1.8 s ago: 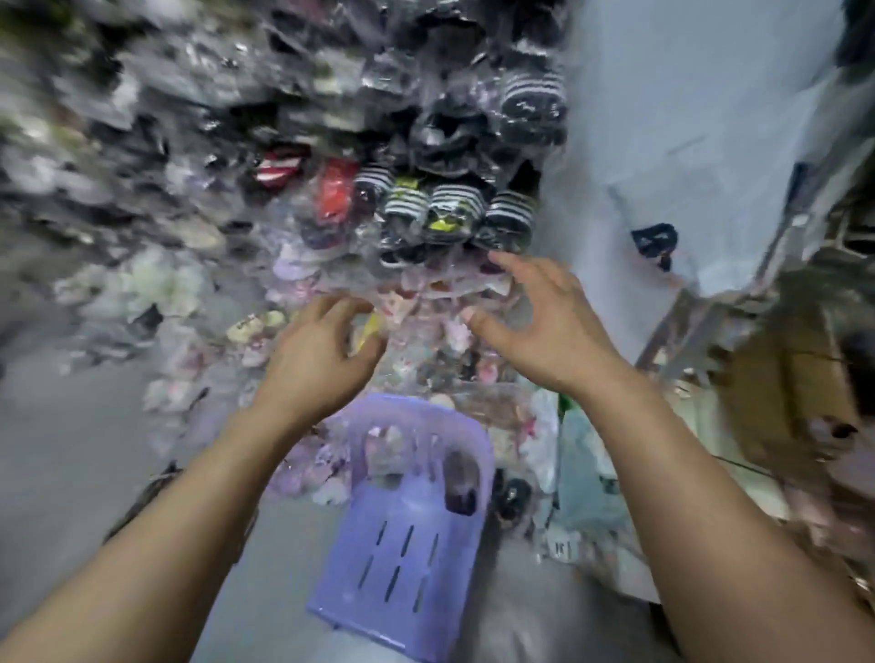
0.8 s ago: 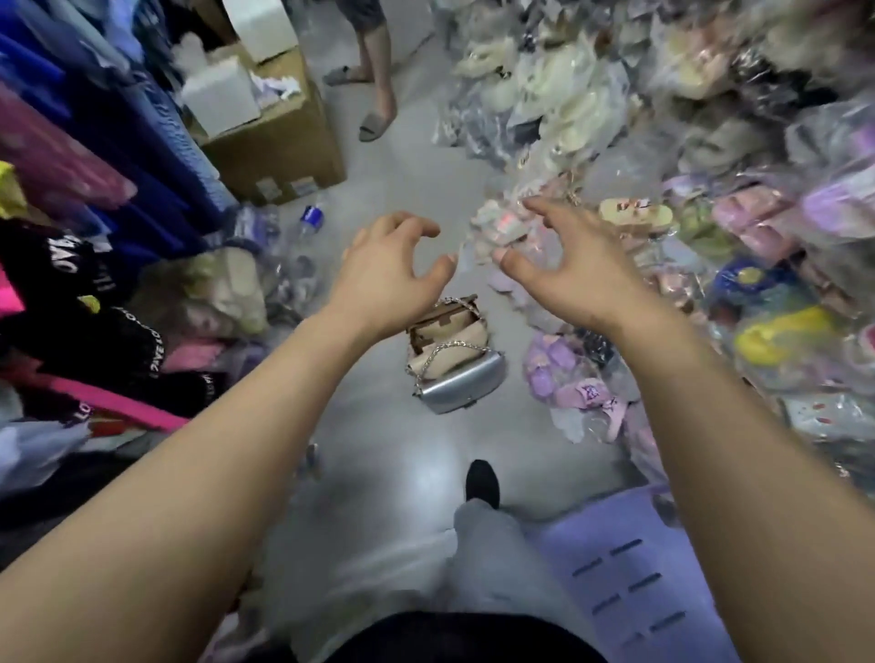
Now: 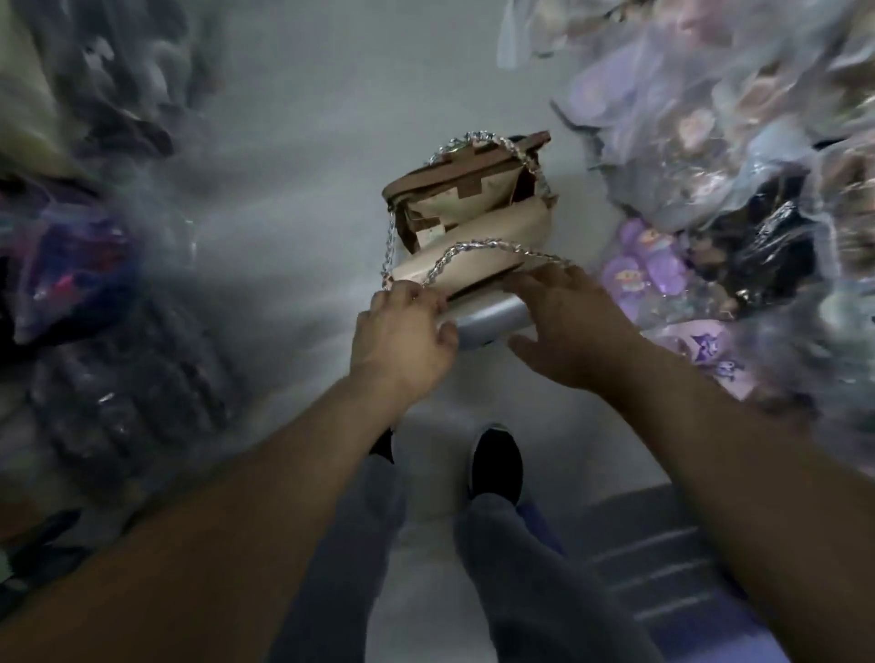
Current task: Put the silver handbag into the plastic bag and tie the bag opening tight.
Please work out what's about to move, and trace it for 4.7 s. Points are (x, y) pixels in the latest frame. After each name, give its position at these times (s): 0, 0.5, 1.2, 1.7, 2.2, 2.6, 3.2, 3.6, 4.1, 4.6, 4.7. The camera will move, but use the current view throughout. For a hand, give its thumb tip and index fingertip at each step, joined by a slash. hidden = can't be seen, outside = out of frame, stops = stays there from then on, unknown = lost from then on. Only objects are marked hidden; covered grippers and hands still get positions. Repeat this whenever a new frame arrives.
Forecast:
silver handbag with chain strap: (485, 317) (496, 301) (510, 310) (614, 403) (754, 588) outside outside (662, 662) (685, 595) stops
left hand: (448, 321)/(442, 304) (454, 289)/(437, 253) (462, 317)/(478, 297) (577, 461)/(583, 417) outside outside outside outside outside outside outside
right hand: (508, 338)/(507, 283) (479, 323)/(478, 300) (495, 320)/(518, 328) (614, 434)/(617, 432) outside outside outside outside outside outside outside

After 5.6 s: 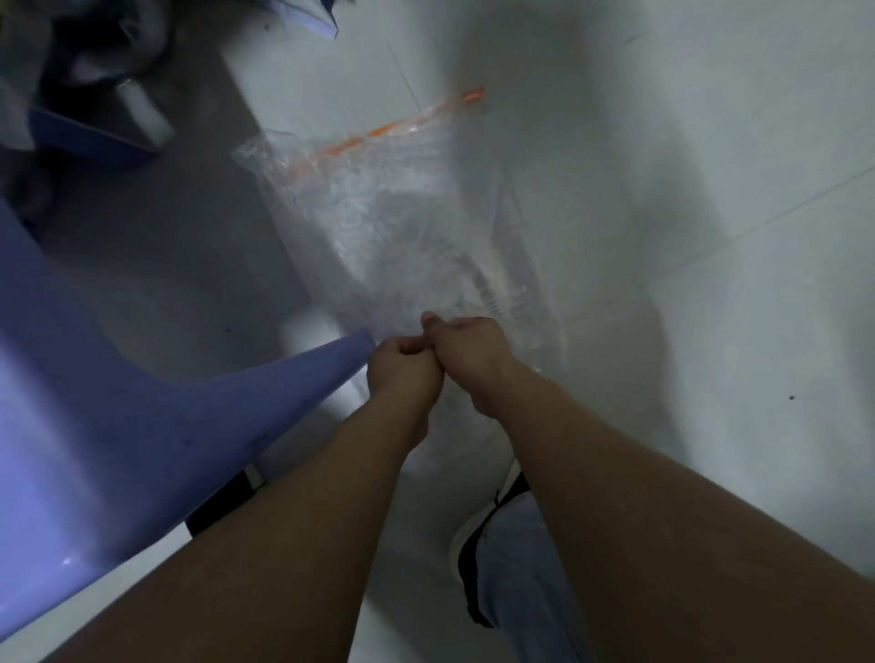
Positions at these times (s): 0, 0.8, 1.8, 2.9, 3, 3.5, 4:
silver handbag with chain strap: outside outside outside (50, 324) (50, 324) outside outside
clear plastic bag: (437, 308) hidden hidden outside outside outside hidden
left hand: (437, 342)/(431, 343) outside unknown
right hand: (423, 313)/(419, 344) outside/(705, 95) unknown

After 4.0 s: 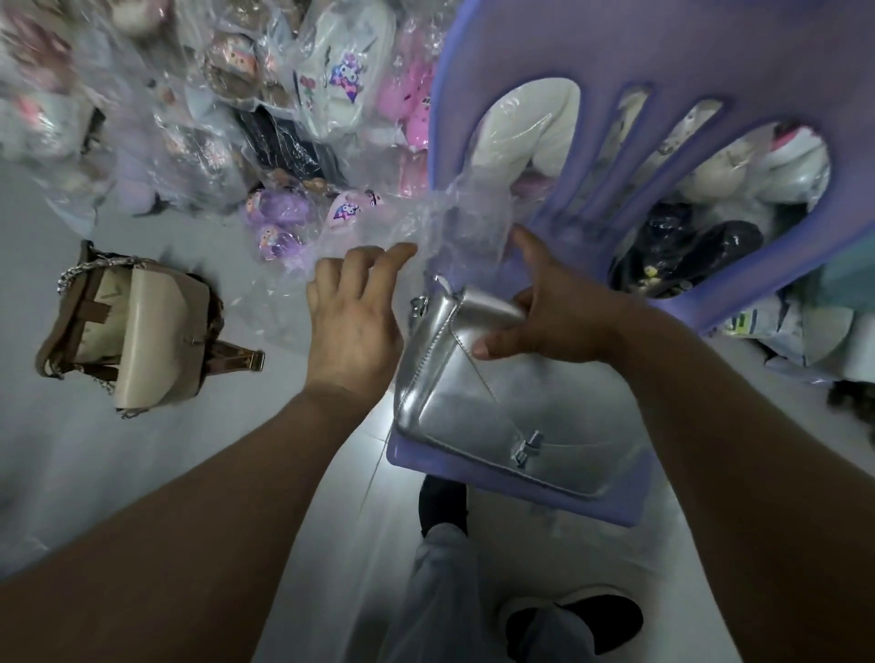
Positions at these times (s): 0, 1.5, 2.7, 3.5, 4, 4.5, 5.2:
silver handbag with chain strap: (520, 403) (607, 301) (627, 293) (610, 316) (575, 317) (546, 314) (563, 311)
clear plastic bag: (383, 246) (384, 156) (467, 161) (592, 188) (623, 222) (625, 273) (586, 266)
left hand: (374, 302)/(400, 248) (464, 267)/(473, 277) (532, 234)/(565, 255) (526, 249)/(557, 260) (494, 330)/(502, 322) (455, 271)/(470, 264) (477, 252)/(534, 301)
right hand: (477, 352)/(507, 231) (659, 267)/(667, 269) (710, 280)/(677, 298) (703, 283)/(653, 295) (682, 328)/(677, 337) (658, 373)/(637, 374) (643, 356)/(629, 348)

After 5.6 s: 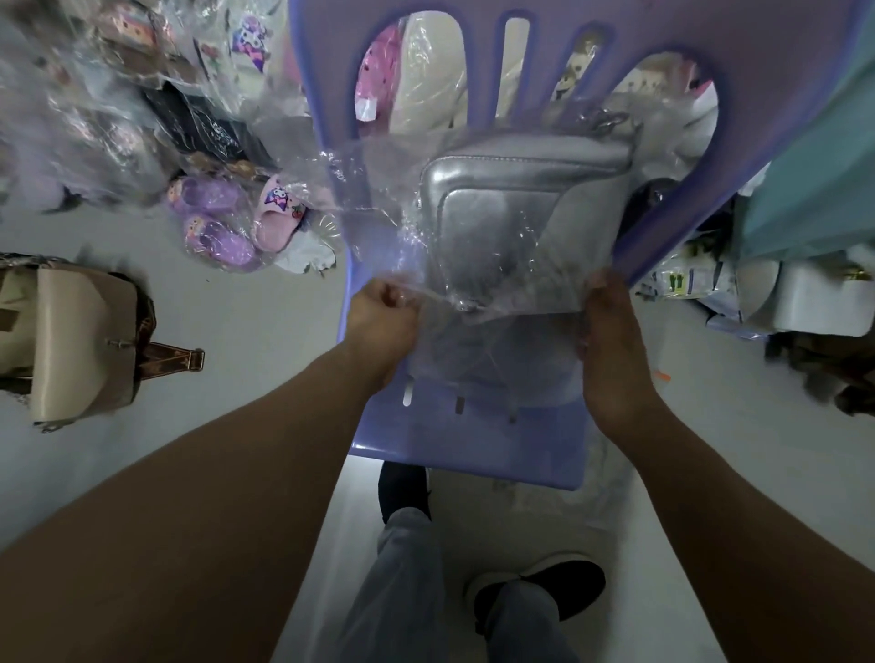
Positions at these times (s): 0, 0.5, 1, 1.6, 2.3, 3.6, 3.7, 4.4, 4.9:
silver handbag with chain strap: (513, 253) (533, 252) (526, 254) (478, 319) (491, 239) (527, 178) (544, 176) (526, 189) (521, 200)
clear plastic bag: (472, 239) (493, 250) (500, 252) (469, 358) (490, 210) (528, 156) (545, 153) (534, 133) (530, 145)
left hand: (410, 304)/(424, 299) (404, 228)/(488, 265) (451, 268)/(470, 282) (344, 247)/(422, 288) (302, 143)/(442, 219) (386, 49)/(312, 4) outside/(336, 11) outside/(368, 22) (354, 0)/(396, 3)
right hand: (589, 276)/(570, 282) (559, 312)/(558, 300) (515, 378)/(543, 352) (514, 379)/(506, 365) (639, 111)/(585, 147) (695, 53)/(705, 13) (778, 6)/(760, 10) outside/(693, 29) outside

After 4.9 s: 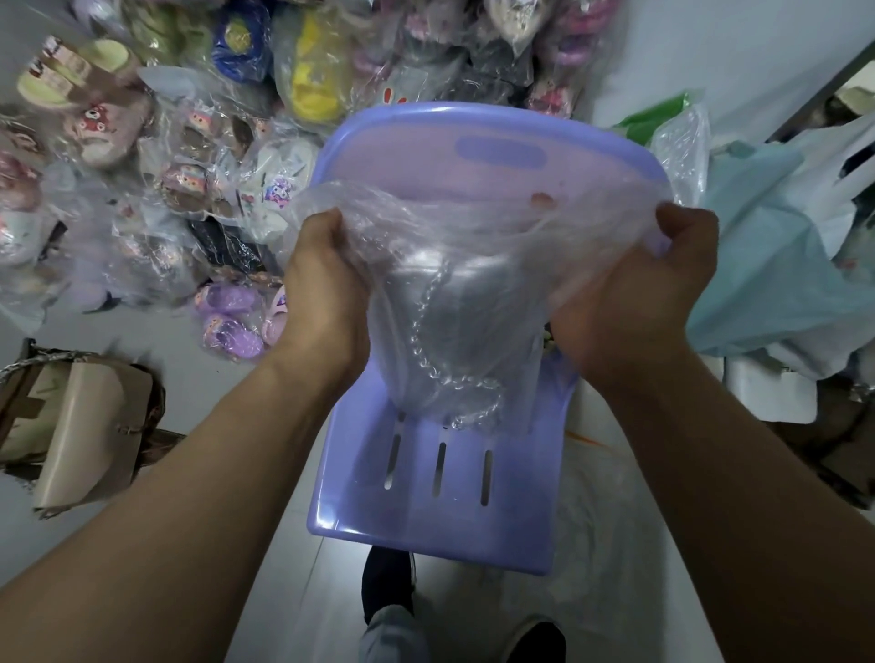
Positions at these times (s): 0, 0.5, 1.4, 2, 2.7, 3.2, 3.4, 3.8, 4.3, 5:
silver handbag with chain strap: (454, 328) (453, 332) (465, 350) (470, 360) (460, 363) (472, 381) (481, 383) (493, 368) (485, 367) (482, 372)
clear plastic bag: (458, 294) (453, 311) (469, 337) (470, 342) (460, 344) (474, 349) (487, 357) (494, 349) (486, 349) (483, 353)
left hand: (345, 215)/(372, 213) (372, 207)/(408, 244) (397, 186)/(429, 241) (422, 205)/(448, 249) (463, 198)/(499, 230) (510, 294)/(463, 258) (472, 281)/(468, 292) (462, 283)/(505, 255) (475, 269)/(487, 272) (486, 271)/(488, 279)
right hand: (646, 204)/(581, 176) (507, 217)/(502, 197) (564, 213)/(552, 218) (498, 238)/(496, 246) (445, 266)/(466, 303) (494, 233)/(480, 262) (484, 232)/(481, 278) (485, 217)/(481, 273) (484, 225)/(469, 243) (516, 274)/(522, 252)

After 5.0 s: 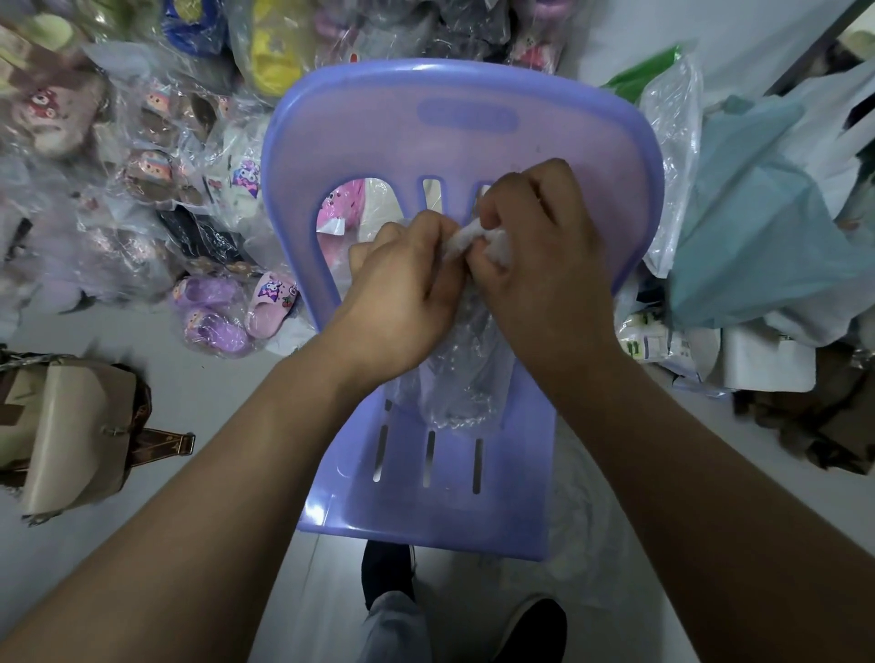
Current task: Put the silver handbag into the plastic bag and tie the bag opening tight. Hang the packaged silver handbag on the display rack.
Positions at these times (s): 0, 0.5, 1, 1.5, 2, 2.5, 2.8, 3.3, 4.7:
silver handbag with chain strap: (458, 362) (442, 362) (452, 359) (445, 352) (456, 346) (522, 397) (544, 424) (585, 386) hidden
clear plastic bag: (458, 342) (442, 341) (453, 338) (446, 331) (456, 329) (522, 390) (540, 416) (575, 385) hidden
left hand: (457, 251)/(460, 260) (457, 264)/(458, 253) (455, 256)/(483, 237) (364, 200)/(374, 264) (396, 183)/(396, 248) (516, 209)/(550, 276) (489, 331)/(497, 355) (447, 344)/(418, 367) unknown
right hand: (490, 253)/(496, 228) (473, 264)/(484, 240) (497, 260)/(503, 265) (521, 308)/(523, 313) (528, 287)/(535, 293) (570, 221)/(548, 283) (550, 324)/(621, 322) (681, 353)/(710, 309) unknown

